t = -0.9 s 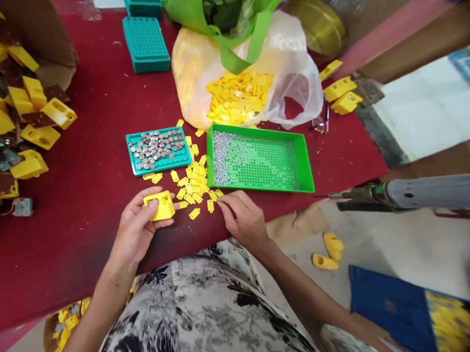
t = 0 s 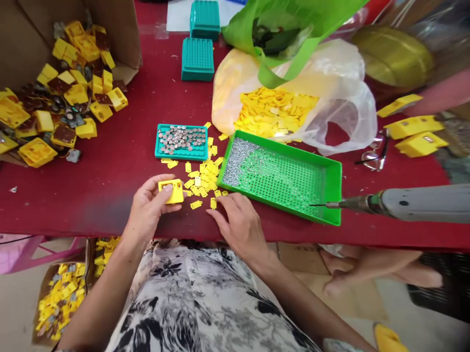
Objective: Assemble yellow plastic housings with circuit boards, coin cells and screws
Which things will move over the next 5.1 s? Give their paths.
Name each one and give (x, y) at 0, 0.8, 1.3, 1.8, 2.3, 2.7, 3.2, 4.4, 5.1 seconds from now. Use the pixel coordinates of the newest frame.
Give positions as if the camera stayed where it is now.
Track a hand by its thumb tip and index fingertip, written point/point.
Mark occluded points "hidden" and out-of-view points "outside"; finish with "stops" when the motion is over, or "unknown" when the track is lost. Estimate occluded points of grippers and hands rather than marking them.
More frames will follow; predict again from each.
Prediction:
yellow plastic housing: (171, 191) (178, 195) (154, 191) (164, 191) (178, 194) (180, 193) (183, 196) (207, 191) (223, 192)
small yellow battery cover: hidden hidden hidden (184, 180) (180, 190) (181, 191) (183, 191) (210, 187) (225, 189)
grey electric screwdriver: (415, 203) (415, 203) (415, 203) (415, 203) (415, 203) (415, 203) (415, 203) hidden outside
left hand: (176, 186)/(173, 179) (184, 188)/(179, 183) (158, 185)/(156, 179) (171, 192)/(165, 179) (187, 201)/(183, 183) (186, 200)/(185, 181) (179, 184)/(184, 183) (221, 194)/(203, 177) (233, 193)/(218, 179)
right hand: (211, 206)/(212, 203) (219, 197)/(207, 194) (195, 189)/(182, 189) (191, 180)/(181, 182) (186, 187)/(183, 191) (187, 187)/(184, 191) (187, 183)/(183, 184) unknown

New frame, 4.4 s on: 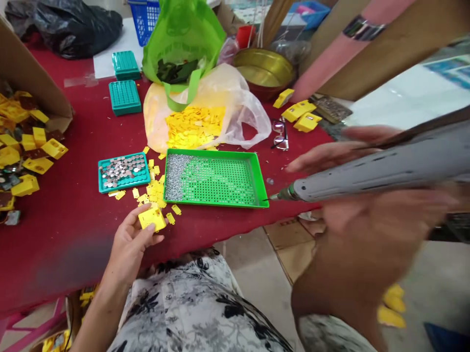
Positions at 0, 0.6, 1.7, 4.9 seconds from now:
yellow plastic housing: (152, 219) (165, 216) (166, 211) (99, 261)
small yellow battery cover: (154, 215) (166, 213) (168, 208) hidden
grey electric screwdriver: hidden (358, 141) (349, 146) hidden
left hand: (159, 221)/(150, 205) (170, 217)/(162, 204) (172, 211)/(164, 199) (102, 269)/(112, 249)

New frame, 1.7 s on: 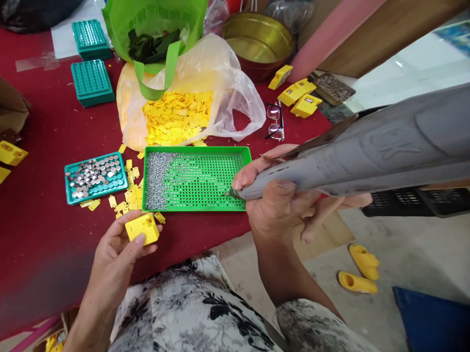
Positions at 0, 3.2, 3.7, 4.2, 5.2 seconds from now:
yellow plastic housing: (142, 229) (67, 294) hidden hidden hidden
left hand: (148, 231)/(141, 213) (70, 305)/(82, 277) outside outside outside

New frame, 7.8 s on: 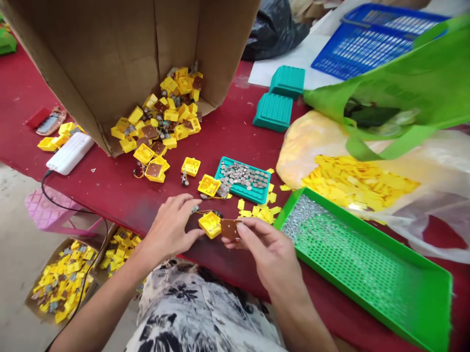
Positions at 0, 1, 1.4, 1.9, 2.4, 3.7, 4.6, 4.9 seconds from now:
open yellow plastic housing: (210, 225) (213, 231) (206, 224) (178, 223) (173, 224) (205, 229) (228, 238) (231, 239)
small circuit board with wired speaker: (230, 230) (219, 231) (215, 232) (196, 231) (191, 232) (224, 224) (231, 216) (232, 215)
left hand: (199, 229)/(201, 203) (208, 245)/(202, 221) (204, 236)/(201, 217) (175, 232)/(174, 215) (175, 236)/(170, 216) (212, 231)/(211, 216) (231, 236)/(225, 222) (234, 236)/(229, 222)
right hand: (235, 223)/(233, 224) (214, 212)/(203, 209) (216, 208)/(212, 211) (225, 211)/(218, 215) (206, 222)/(201, 216) (237, 226)/(235, 219) (239, 246)/(231, 241) (241, 242)/(232, 240)

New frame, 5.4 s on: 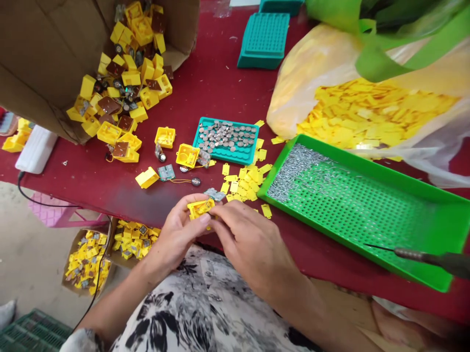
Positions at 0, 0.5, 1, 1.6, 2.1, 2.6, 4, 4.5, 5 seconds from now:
grey electric screwdriver: (441, 261) (441, 261) (441, 261) (441, 261) (441, 261) (441, 261) (441, 261) outside hidden
open yellow plastic housing: (201, 208) (201, 222) (201, 223) (193, 223) (203, 231) (205, 228) (204, 229) (213, 214) (250, 214)
small circuit board with wired speaker: (214, 196) (214, 200) (219, 199) (195, 244) (205, 250) (208, 234) (202, 230) (213, 214) (250, 215)
left hand: (212, 214)/(207, 198) (217, 219)/(204, 208) (216, 222)/(207, 210) (200, 227)/(200, 212) (204, 236)/(209, 216) (211, 244)/(210, 212) (209, 228)/(210, 205) (220, 211)/(220, 191) (265, 216)/(254, 190)
right hand: (217, 215)/(208, 219) (238, 206)/(232, 207) (223, 202)/(223, 203) (211, 245)/(193, 246) (223, 254)/(204, 252) (220, 236)/(212, 232) (223, 222)/(209, 222) unknown

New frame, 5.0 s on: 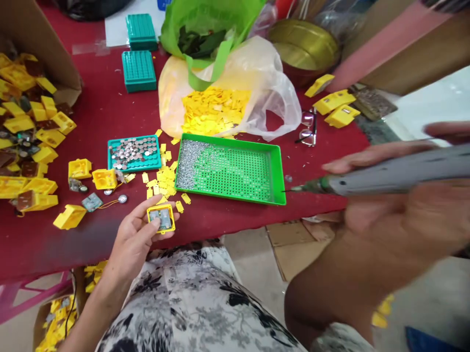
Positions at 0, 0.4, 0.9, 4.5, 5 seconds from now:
grey electric screwdriver: (397, 173) (416, 134) (396, 139) hidden (298, 188)
open yellow plastic housing: (161, 218) (174, 211) (177, 209) (153, 219) (127, 223)
small circuit board with wired speaker: (161, 219) (174, 212) (177, 210) (152, 220) hidden
left hand: (166, 216)/(162, 196) (181, 207)/(172, 189) (181, 206)/(173, 187) (154, 222)/(155, 206) (125, 218)/(132, 202)
right hand: (452, 170)/(389, 141) (359, 128)/(345, 128) (330, 140)/(309, 139) unknown

